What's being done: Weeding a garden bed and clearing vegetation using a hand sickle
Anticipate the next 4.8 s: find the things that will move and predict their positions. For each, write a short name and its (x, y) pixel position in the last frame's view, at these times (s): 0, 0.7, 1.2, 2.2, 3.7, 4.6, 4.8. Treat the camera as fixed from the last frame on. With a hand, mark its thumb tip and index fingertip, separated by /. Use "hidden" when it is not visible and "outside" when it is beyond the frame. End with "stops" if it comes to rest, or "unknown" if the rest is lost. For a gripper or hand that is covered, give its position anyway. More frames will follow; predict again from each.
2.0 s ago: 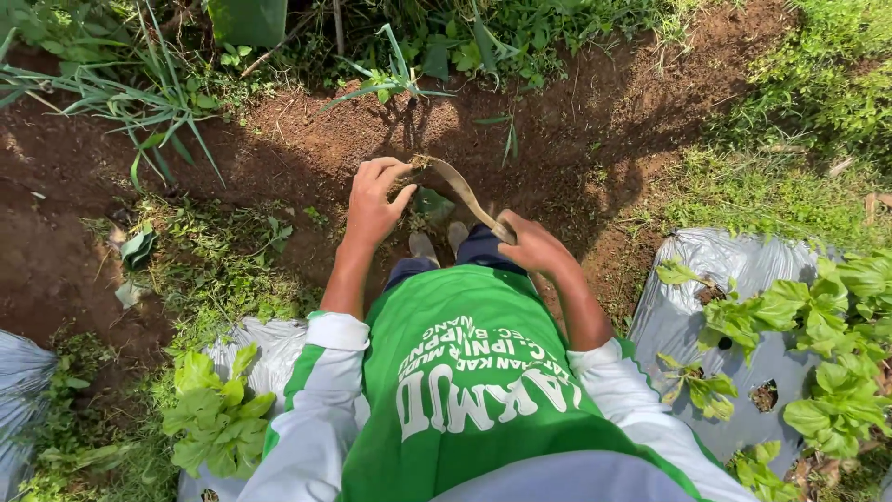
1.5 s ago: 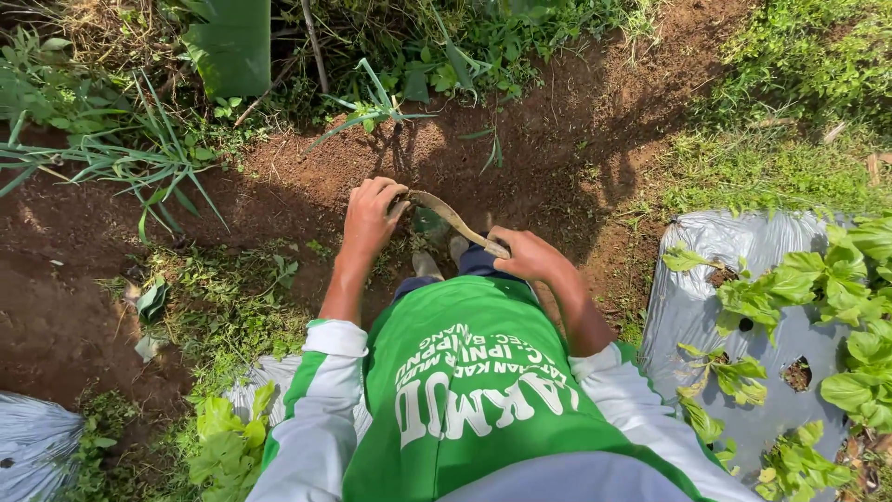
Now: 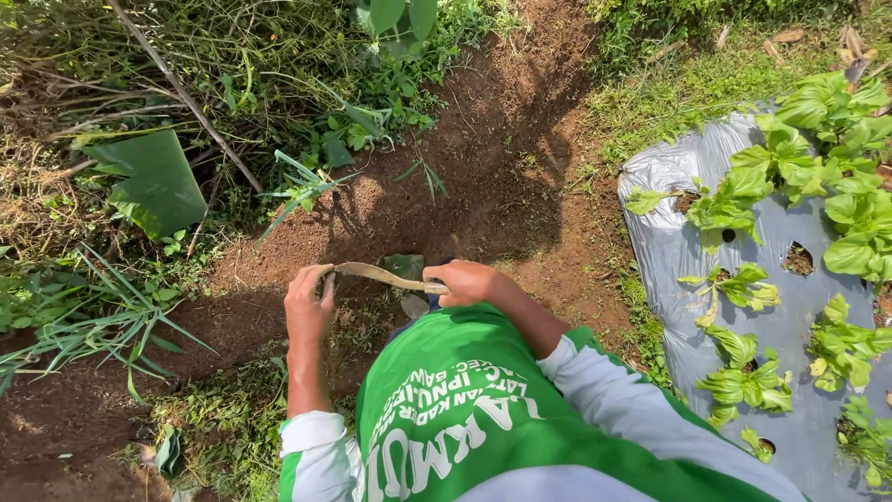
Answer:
curved hand sickle: (392, 279) (396, 266) (394, 272) (397, 261) (431, 231) (582, 104) (588, 108)
left hand: (329, 277)/(331, 267) (316, 281)/(313, 278) (339, 278)/(332, 274) (309, 284)/(310, 283) (360, 249)/(360, 241) (438, 91)/(432, 102) (426, 53)/(423, 51)
right hand: (441, 302)/(420, 273) (450, 289)/(434, 268) (446, 294)/(430, 271) (447, 287)/(438, 272) (474, 269)/(469, 255) (576, 130)/(577, 136) (579, 129)/(583, 140)

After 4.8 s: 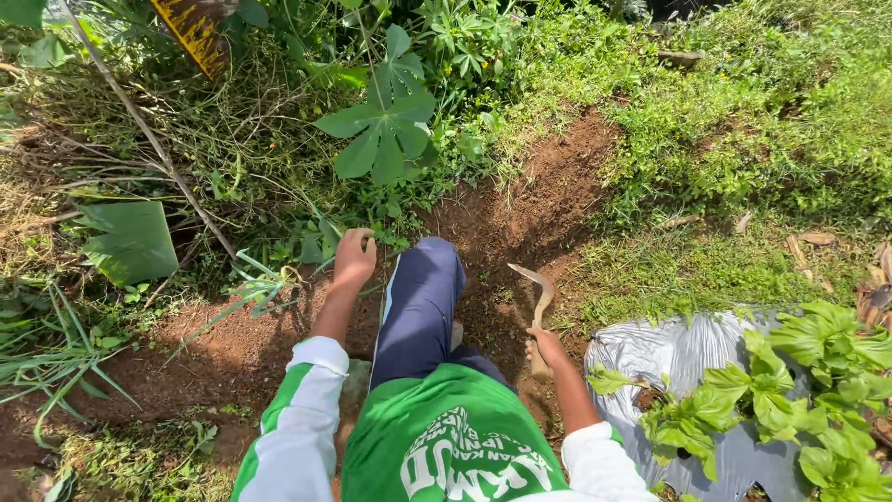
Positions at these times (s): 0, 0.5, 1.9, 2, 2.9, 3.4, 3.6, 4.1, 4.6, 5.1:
curved hand sickle: (542, 304) (543, 232) outside outside outside hidden hidden hidden outside hidden
large torn banana leaf: hidden outside outside outside (203, 27) (175, 56) (172, 117) (243, 128) (138, 39) outside
left hand: (369, 237)/(371, 230) (371, 39)/(369, 42) outside outside (180, 97)/(198, 110) (106, 89)/(134, 152) (111, 170)/(145, 198) (215, 222)/(244, 240) (244, 147)/(258, 172) (290, 119)/(293, 118)
right hand: (524, 327)/(532, 331) (534, 265)/(531, 268) (590, 24)/(592, 36) (589, 4)/(592, 18) outside outside/(260, 7) (297, 120)/(309, 131) (329, 53)/(331, 68) outside outside/(313, 13)

